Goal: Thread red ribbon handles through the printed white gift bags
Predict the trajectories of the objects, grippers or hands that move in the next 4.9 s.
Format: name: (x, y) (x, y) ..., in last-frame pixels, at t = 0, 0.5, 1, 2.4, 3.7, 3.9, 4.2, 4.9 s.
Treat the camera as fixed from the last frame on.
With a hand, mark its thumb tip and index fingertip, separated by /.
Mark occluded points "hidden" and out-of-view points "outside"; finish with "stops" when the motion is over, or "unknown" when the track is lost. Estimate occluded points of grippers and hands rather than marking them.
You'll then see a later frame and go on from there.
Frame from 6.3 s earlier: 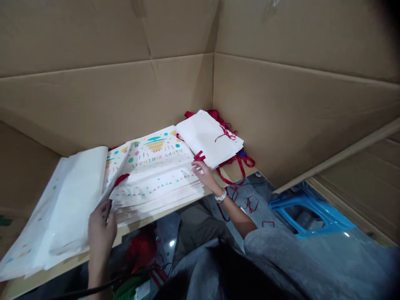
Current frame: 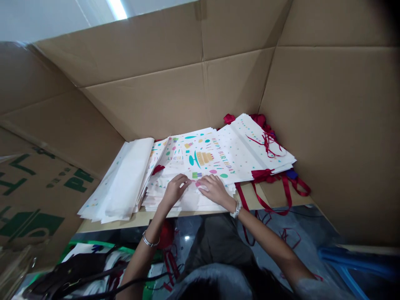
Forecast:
left hand: (190, 182)/(191, 182) (193, 191)/(195, 188) (192, 185)/(192, 182) (193, 180)/(191, 179) (191, 176)/(190, 176) (193, 186)/(189, 181) stops
right hand: (200, 186)/(197, 183) (203, 178)/(199, 178) (204, 177)/(200, 177) (206, 177)/(200, 176) (201, 181)/(199, 178) (205, 175)/(201, 175) stops

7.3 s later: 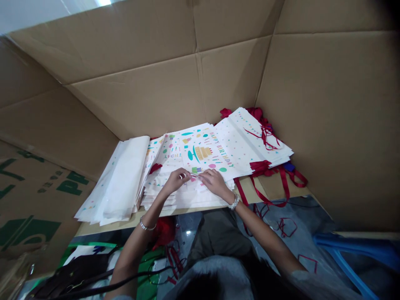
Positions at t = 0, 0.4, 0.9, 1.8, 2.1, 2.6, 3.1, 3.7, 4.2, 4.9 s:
left hand: (192, 175)/(190, 177) (191, 178)/(188, 175) (191, 182)/(192, 184) (191, 186)/(192, 180) (188, 179)/(190, 179) (192, 185)/(190, 183) (192, 184)/(194, 181) (195, 176)/(193, 178) stops

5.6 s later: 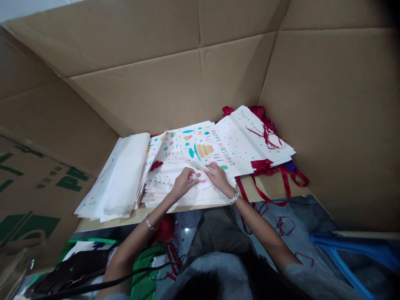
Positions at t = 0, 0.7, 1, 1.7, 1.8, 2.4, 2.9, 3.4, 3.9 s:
left hand: (198, 178)/(195, 173) (200, 180)/(199, 176) (201, 184)/(202, 183) (196, 185)/(195, 179) (192, 184)/(194, 181) (196, 170)/(196, 169) (194, 174)/(195, 172) (196, 172)/(198, 169) (194, 176)/(195, 176)

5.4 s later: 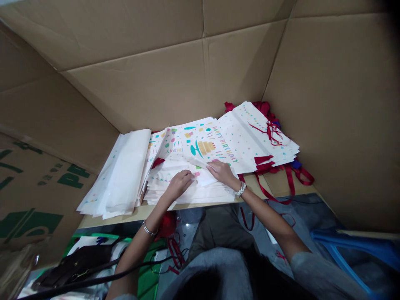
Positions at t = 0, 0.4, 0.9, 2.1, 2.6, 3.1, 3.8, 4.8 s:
left hand: (193, 180)/(195, 178) (193, 170)/(194, 169) (205, 180)/(205, 179) (201, 172)/(202, 173) (200, 169)/(200, 168) (200, 170)/(202, 169) (197, 172)/(199, 175) (196, 174)/(197, 176)
right hand: (207, 166)/(205, 167) (206, 169)/(203, 168) (206, 167)/(202, 165) (207, 166)/(206, 165) (208, 167)/(208, 168) (205, 170)/(206, 170) (211, 174)/(207, 171) (209, 173)/(208, 170)

